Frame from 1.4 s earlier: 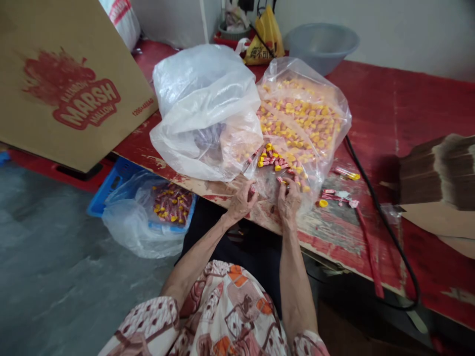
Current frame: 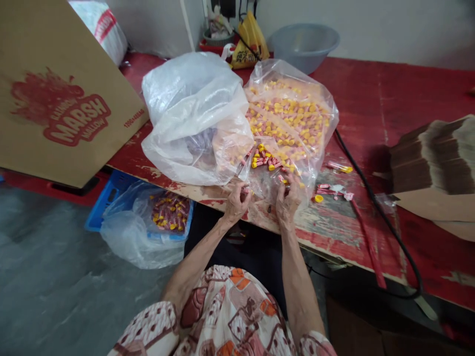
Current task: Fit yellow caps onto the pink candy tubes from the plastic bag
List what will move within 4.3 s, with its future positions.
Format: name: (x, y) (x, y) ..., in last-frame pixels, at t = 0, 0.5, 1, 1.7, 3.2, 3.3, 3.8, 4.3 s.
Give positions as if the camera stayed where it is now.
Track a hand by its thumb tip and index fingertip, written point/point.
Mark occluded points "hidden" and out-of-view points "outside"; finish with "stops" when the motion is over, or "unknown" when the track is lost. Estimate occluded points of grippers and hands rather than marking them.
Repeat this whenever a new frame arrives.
pink candy tube with yellow cap: hidden (276, 181) (276, 181) (276, 181) (266, 185) stops
right hand: (281, 183)/(280, 177) (279, 185)/(273, 179) (276, 185)/(272, 178) (277, 185)/(273, 179) (271, 185)/(270, 176) stops

